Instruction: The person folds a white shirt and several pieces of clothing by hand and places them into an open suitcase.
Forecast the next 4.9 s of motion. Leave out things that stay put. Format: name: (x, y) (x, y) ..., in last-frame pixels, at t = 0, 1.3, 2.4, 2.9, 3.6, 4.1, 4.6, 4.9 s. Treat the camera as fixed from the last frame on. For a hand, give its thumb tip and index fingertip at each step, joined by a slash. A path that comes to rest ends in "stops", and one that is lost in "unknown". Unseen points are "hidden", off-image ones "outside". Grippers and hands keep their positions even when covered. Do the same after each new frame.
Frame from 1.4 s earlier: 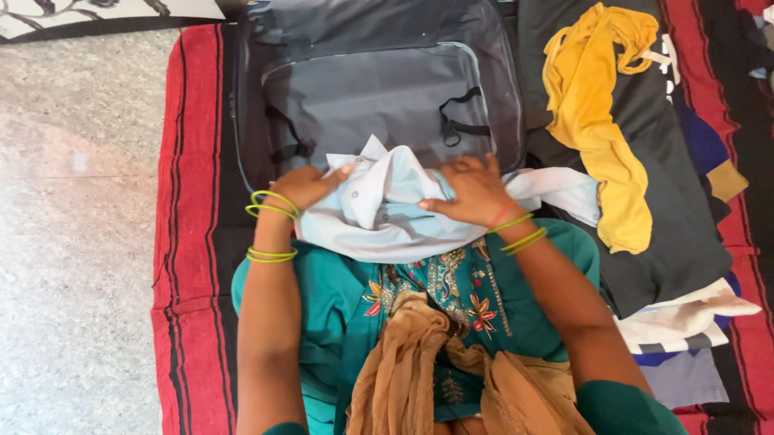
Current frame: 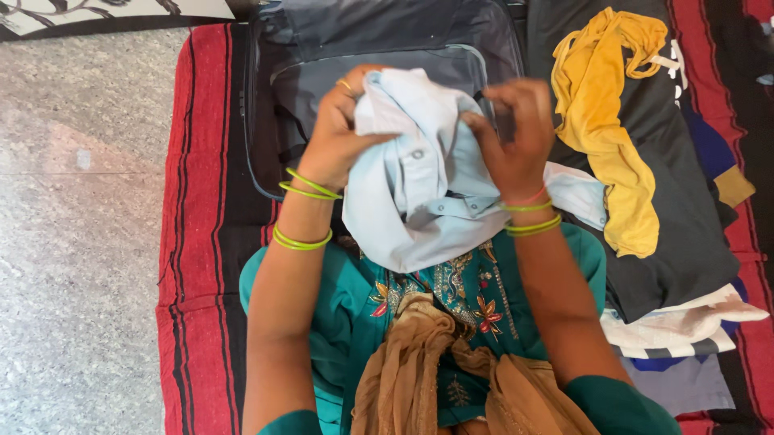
pale blue-white button shirt: (417, 175) (340, 132) (376, 131) (384, 140) (378, 143) (370, 141) (378, 133) (375, 121)
left hand: (400, 135)/(395, 79) outside (272, 127)/(252, 112) (264, 132)/(261, 114) (274, 124)/(264, 107) (256, 129)/(247, 101) (277, 129)/(258, 105) (261, 120)/(252, 104)
right hand: (464, 112)/(491, 91) (461, 195)/(438, 168) (452, 125)/(450, 100) (475, 127)/(481, 119) (485, 81)/(483, 60) (395, 106)/(388, 91) (387, 79)/(386, 49) (361, 189)/(360, 180)

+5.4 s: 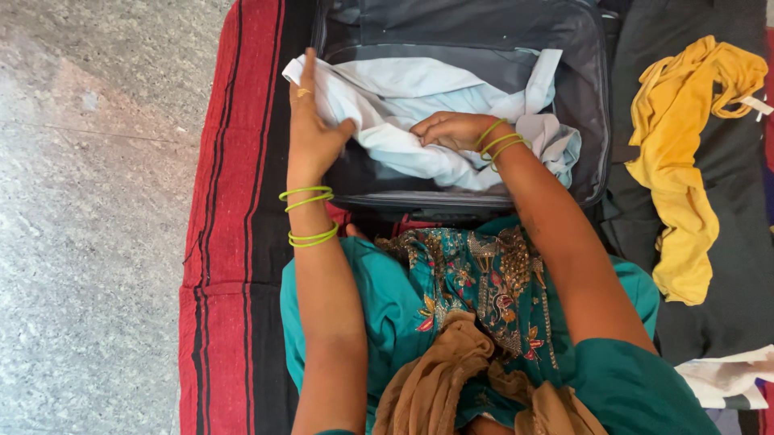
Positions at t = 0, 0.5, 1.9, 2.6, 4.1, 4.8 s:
pale blue-white button shirt: (411, 115) (424, 132) (428, 127) (428, 131) (411, 123) (407, 126)
yellow garment: (671, 155) (671, 155) (668, 110) (667, 120) (695, 153) (695, 153)
left hand: (347, 123)/(309, 57) (320, 115)/(319, 86) (304, 118)/(302, 87) (309, 118)/(307, 89) (286, 109)/(273, 67) (282, 108)/(271, 65)
right hand: (426, 140)/(411, 144) (424, 115)/(424, 110) (728, 54)/(741, 51) (680, 36)/outside (513, 174)/(513, 168) (555, 67)/(557, 55)

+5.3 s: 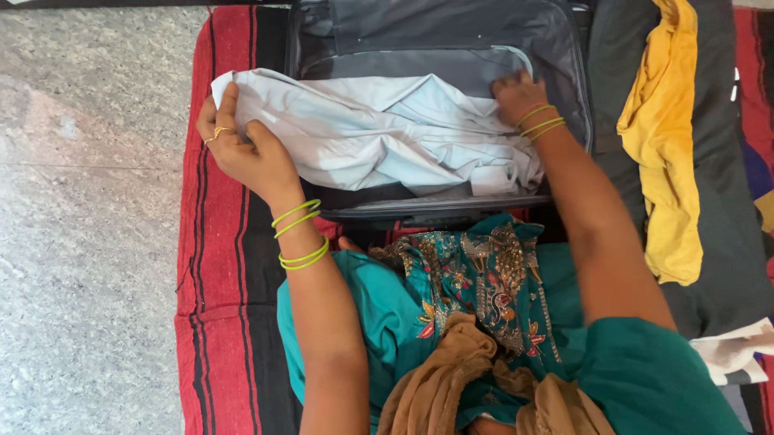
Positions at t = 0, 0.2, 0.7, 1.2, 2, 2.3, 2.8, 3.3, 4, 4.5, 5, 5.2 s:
pale blue-white button shirt: (381, 130) (382, 130) (383, 133) (383, 133) (391, 113) (391, 119) (392, 123) (391, 128) (385, 114) stops
left hand: (248, 126)/(229, 83) (252, 127)/(232, 86) (252, 122)/(231, 86) (249, 121)/(230, 86) (248, 115)/(231, 84) (226, 115)/(208, 91) (221, 117)/(206, 95) (221, 118)/(208, 96) (221, 116)/(207, 95) (227, 126)/(200, 94) stops
right hand: (505, 111)/(498, 91) (515, 84)/(511, 78) (501, 117)/(499, 110) (503, 132)/(503, 115) (472, 163)/(470, 144) (489, 189)/(471, 189) (484, 190)/(468, 184) (490, 189)/(480, 186) (515, 109)/(528, 85) (501, 143)/(502, 120) (509, 131)/(516, 117) (501, 177)/(500, 154)

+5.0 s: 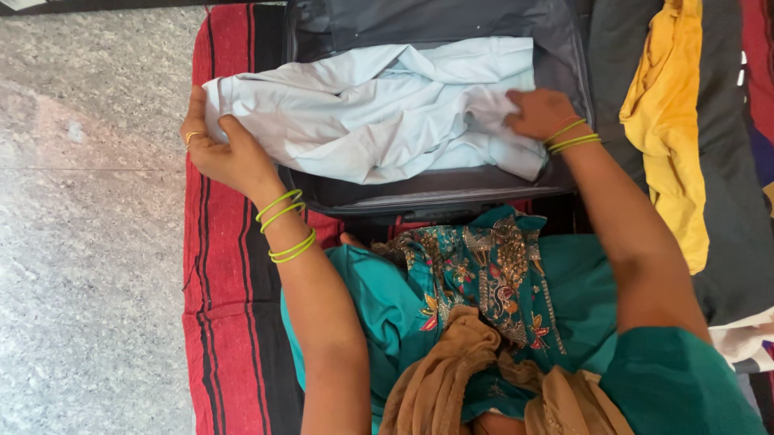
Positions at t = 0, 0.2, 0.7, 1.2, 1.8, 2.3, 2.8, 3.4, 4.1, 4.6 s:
pale blue-white button shirt: (381, 111) (379, 114) (377, 114) (386, 115) (375, 116) (376, 121) (377, 112) (371, 124) stops
left hand: (223, 123)/(196, 92) (224, 122)/(197, 92) (239, 123)/(189, 79) (253, 113)/(236, 123) (219, 114)/(233, 119) (215, 120)/(226, 121) (230, 121)/(236, 128) (220, 128)/(221, 117) stops
right hand: (507, 122)/(514, 108) (501, 169)/(499, 147) (527, 116)/(522, 104) (504, 161)/(505, 143) (520, 91)/(505, 84) (503, 157)/(486, 144) (439, 147)/(427, 127) (402, 73)/(392, 62) (467, 75)/(455, 52) (479, 81)/(505, 60)

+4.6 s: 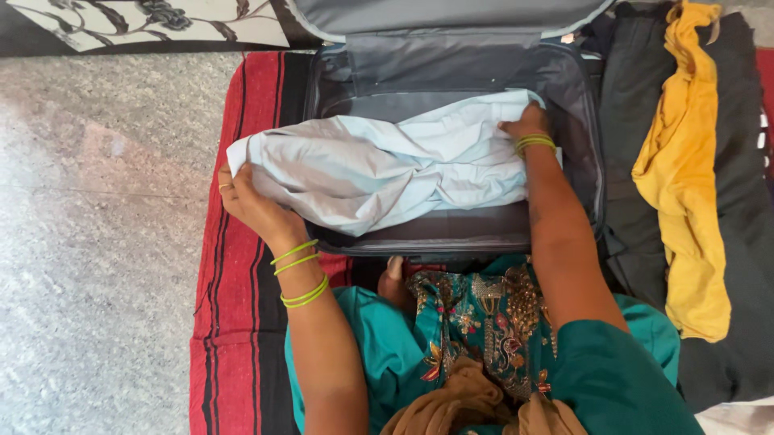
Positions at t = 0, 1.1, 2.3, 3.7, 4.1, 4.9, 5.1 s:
pale blue-white button shirt: (389, 169) (389, 162) (394, 162) (427, 171) (422, 178) (465, 158) (442, 157)
left hand: (246, 169)/(247, 161) (258, 162)/(256, 147) (275, 149)/(268, 127) (359, 176)/(342, 165) (348, 175)/(323, 162) (476, 143)/(448, 109) (496, 165)/(502, 153)
right hand: (500, 125)/(527, 106) (527, 150)/(516, 131) (509, 158)/(529, 140) (486, 146)/(481, 136) (468, 201)/(459, 192) (488, 152)/(500, 146) (513, 125)/(501, 143)

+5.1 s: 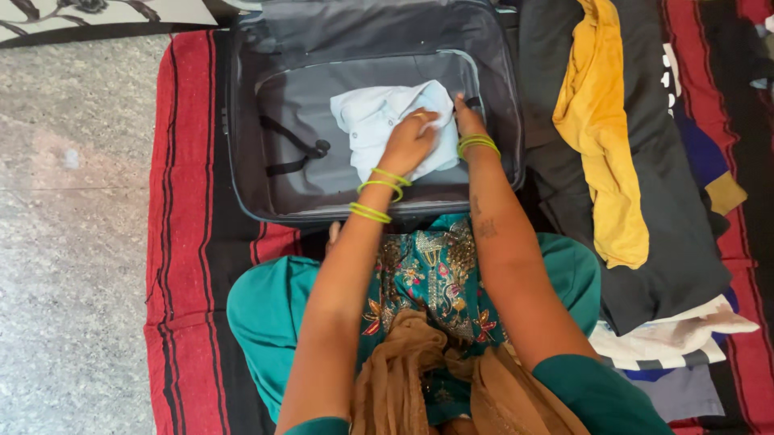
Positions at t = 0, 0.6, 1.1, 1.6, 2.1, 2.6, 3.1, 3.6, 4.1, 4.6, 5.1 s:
pale blue-white button shirt: (387, 127) (397, 124) (401, 138) (405, 146) (413, 129) (402, 129) (398, 133) (411, 139) (405, 153) (404, 141) (398, 129)
left hand: (433, 127)/(438, 116) (373, 174)/(367, 142) (380, 180)/(374, 175) (382, 179)/(368, 172) (372, 180)/(374, 171) (366, 183)/(364, 166) (367, 190)/(367, 162) (373, 137)/(366, 92) (367, 111)/(376, 102) (349, 123)/(344, 79) (368, 162)/(360, 141)
right hand: (455, 91)/(448, 111) (437, 118)/(430, 105) (406, 70)/(411, 61) (380, 111)/(373, 99) (416, 60)/(421, 45) (423, 119)/(411, 99) (388, 104)/(400, 68) (401, 81)/(393, 83) (417, 104)/(397, 94) (416, 97)/(416, 89) (434, 117)/(442, 112)

